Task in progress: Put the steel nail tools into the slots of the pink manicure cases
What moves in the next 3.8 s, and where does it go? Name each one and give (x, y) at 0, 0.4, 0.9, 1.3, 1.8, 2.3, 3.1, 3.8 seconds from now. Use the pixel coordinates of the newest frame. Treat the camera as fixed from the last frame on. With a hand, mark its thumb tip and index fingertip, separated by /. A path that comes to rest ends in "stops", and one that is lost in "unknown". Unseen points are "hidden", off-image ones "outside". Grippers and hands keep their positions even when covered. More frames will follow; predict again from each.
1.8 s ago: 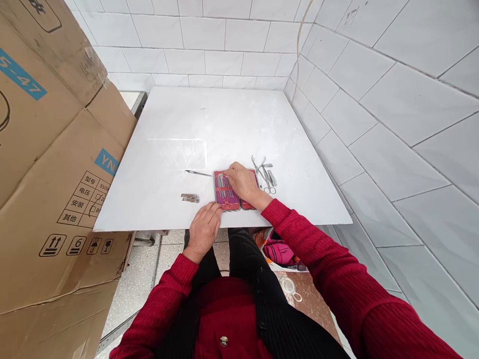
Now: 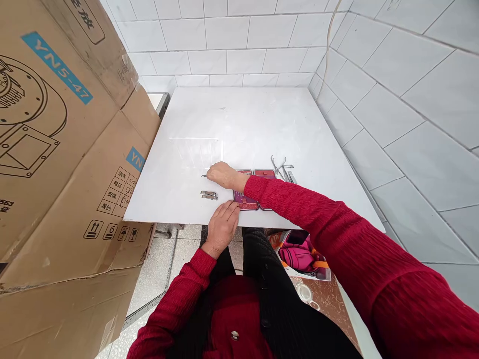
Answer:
slim steel cuticle pusher: (206, 176) (214, 171) (225, 164) (243, 164) (253, 168) (254, 168) (252, 172) (251, 174)
right hand: (216, 177)/(214, 181) (217, 175)/(215, 176) (228, 169)/(229, 172) (243, 172)/(245, 171) (249, 171)/(251, 172) (249, 171)/(249, 171) (248, 172)/(250, 163) (251, 165)/(247, 160)

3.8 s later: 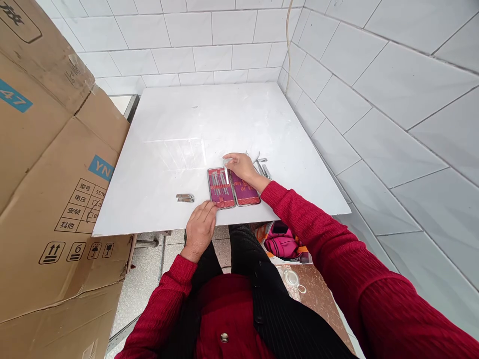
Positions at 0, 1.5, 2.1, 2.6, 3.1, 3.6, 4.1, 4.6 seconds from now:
steel nail clipper: (185, 200) (185, 200) (185, 200) (185, 200) (185, 200) (189, 200) (192, 199) (223, 193)
left hand: (212, 215)/(220, 207) (212, 215)/(221, 207) (213, 215)/(220, 207) (213, 216)/(221, 207) (214, 218)/(218, 216) (214, 219)/(216, 223) (214, 218)/(219, 215) (213, 218)/(221, 208)
right hand: (226, 164)/(222, 160) (230, 166)/(224, 170) (233, 173)/(225, 174) (230, 186)/(223, 185) (187, 199)/(192, 203) (188, 205)/(189, 203) (196, 201)/(195, 198) (228, 194)/(226, 193)

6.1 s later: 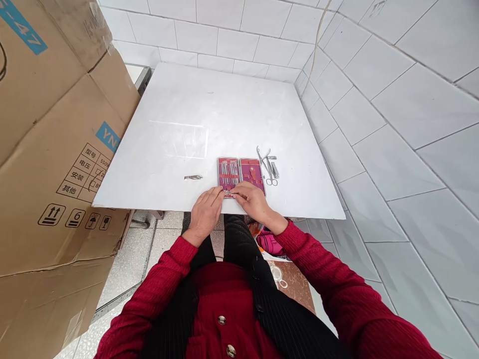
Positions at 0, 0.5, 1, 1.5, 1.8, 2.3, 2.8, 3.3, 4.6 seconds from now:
slanted steel nail clipper: (193, 177) (193, 177) (193, 177) (193, 177) (193, 177) (193, 177) (191, 179) hidden (225, 189)
right hand: (234, 195)/(228, 195) (236, 194)/(229, 191) (233, 195)/(230, 193) (231, 196)/(229, 194) (231, 194)/(229, 193) (193, 178)/(193, 180) (196, 180)/(195, 179) (202, 180)/(198, 179) (232, 189)/(231, 190)

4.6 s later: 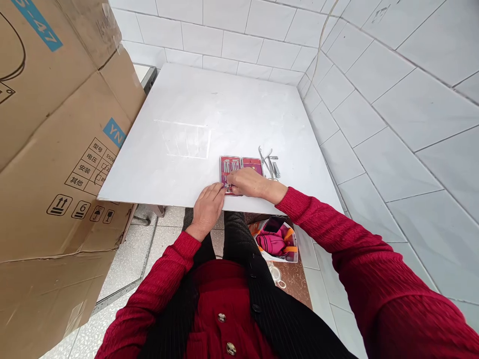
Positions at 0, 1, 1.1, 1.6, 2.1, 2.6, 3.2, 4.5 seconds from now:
flat shiny steel nail tool: (274, 170) (274, 170) (274, 170) (274, 170) (274, 170) (274, 170) hidden (276, 157)
left hand: (222, 197)/(227, 190) (230, 194)/(229, 184) (230, 194)/(230, 184) (230, 193)/(230, 183) (231, 193)/(231, 182) (229, 188)/(228, 179) stops
right hand: (234, 186)/(233, 187) (237, 188)/(229, 185) (237, 188)/(229, 185) (237, 188)/(230, 185) (237, 187)/(229, 183) (237, 187)/(229, 183) (272, 164)/(267, 164) (276, 162)/(277, 163)

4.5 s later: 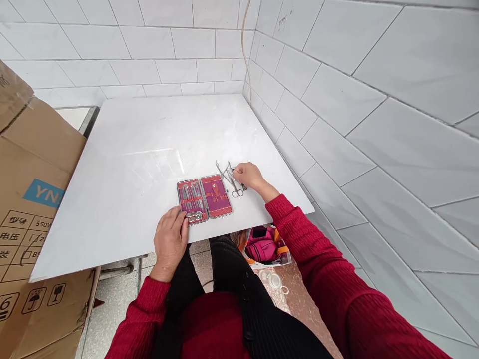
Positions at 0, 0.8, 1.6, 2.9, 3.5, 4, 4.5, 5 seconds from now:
flat shiny steel nail tool: (233, 173) (224, 186) (222, 186) stops
right hand: (236, 177)/(236, 178) (221, 187)/(224, 186) (215, 184)/(220, 188) (215, 184)/(216, 175) (217, 183)/(215, 177) (219, 180)/(214, 178) (222, 179)/(216, 178) (221, 184)/(215, 183)

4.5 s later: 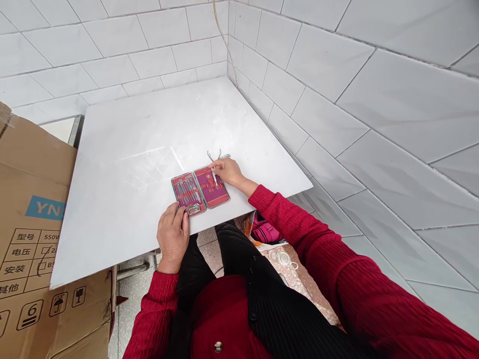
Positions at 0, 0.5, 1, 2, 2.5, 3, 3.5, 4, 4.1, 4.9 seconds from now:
small thin steel nail tool: hidden hidden hidden (234, 169) (229, 164) (225, 159) (215, 165) (214, 169) stops
right hand: (215, 169)/(209, 169) (214, 175)/(208, 175) (213, 175)/(212, 179) (215, 179)/(211, 180) (231, 165)/(229, 164) (229, 162)/(229, 162) (216, 171)/(207, 164) (214, 174)/(207, 167) stops

